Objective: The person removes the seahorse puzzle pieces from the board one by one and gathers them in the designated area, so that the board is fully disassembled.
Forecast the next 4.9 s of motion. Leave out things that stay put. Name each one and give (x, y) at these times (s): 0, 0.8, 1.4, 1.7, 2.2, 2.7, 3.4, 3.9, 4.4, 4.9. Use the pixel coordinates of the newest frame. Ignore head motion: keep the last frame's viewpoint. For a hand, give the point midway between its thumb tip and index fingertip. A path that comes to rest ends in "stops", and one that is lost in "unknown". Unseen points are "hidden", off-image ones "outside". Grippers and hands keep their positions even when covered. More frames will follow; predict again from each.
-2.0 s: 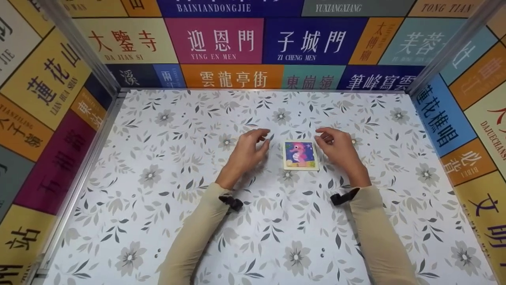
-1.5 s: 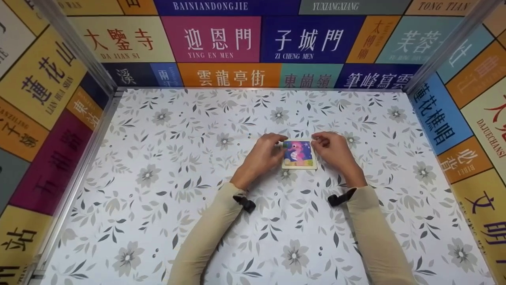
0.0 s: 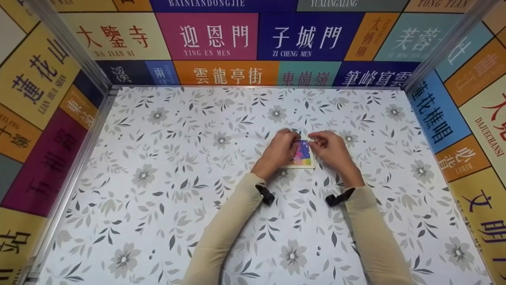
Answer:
left hand: (303, 138) (305, 141) (306, 142) (306, 144) (308, 150) (308, 148) (306, 141) stops

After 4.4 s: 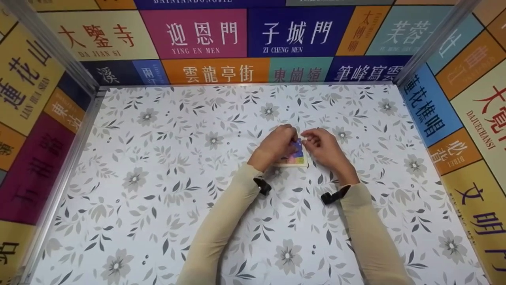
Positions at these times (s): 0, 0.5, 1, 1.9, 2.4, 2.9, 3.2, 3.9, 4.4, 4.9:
blue corner puzzle piece with white bubbles: (299, 143) (299, 143) (299, 143) (297, 141) (296, 141) (297, 141) (296, 141) (296, 139) (270, 134) (260, 141)
left hand: (301, 141) (302, 140) (304, 137) (303, 139) (303, 138) (302, 137) (300, 135) (299, 136) (273, 130) (261, 137)

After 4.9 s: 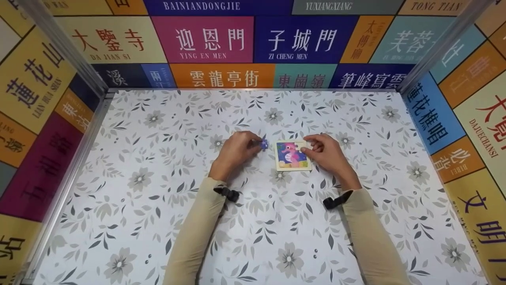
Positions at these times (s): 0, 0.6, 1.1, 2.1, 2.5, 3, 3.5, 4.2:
left hand: (265, 140) (265, 141) (270, 139) (298, 144) stops

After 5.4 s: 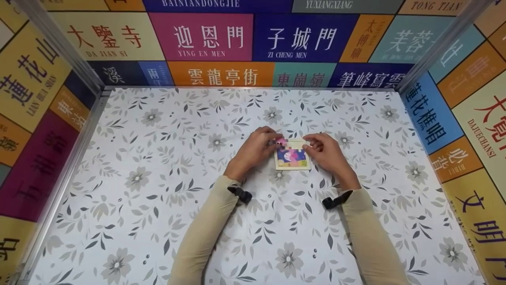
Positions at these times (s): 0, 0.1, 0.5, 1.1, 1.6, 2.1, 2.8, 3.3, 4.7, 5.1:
pink seahorse head puzzle piece: (282, 142) (278, 141) (260, 139) (248, 143) (251, 143) (251, 143) (251, 143) hidden (248, 143) (248, 143)
left hand: (287, 138) (282, 137) (266, 136) (252, 140) (255, 138) (255, 139) (257, 137) (276, 138) (288, 145) (288, 145)

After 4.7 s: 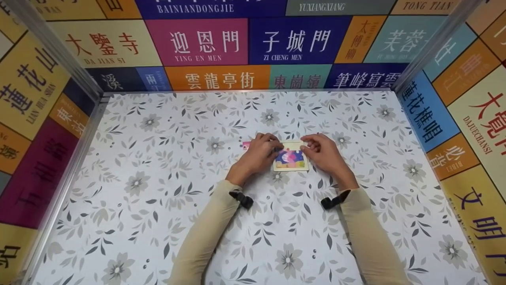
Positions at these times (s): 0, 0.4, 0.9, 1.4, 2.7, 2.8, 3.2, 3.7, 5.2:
teal and blue corner puzzle piece: (279, 147) (279, 147) (279, 146) (279, 147) (257, 139) (253, 139) (237, 139) (232, 145) (236, 145)
left hand: (286, 147) (285, 146) (287, 143) (286, 143) (263, 135) (258, 135) (241, 134) (237, 141) (239, 140)

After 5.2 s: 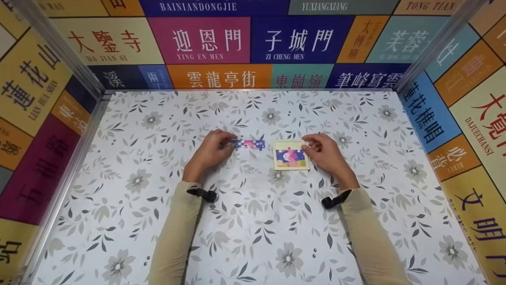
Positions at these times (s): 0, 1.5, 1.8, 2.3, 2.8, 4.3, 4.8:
left hand: (240, 139) (299, 151) stops

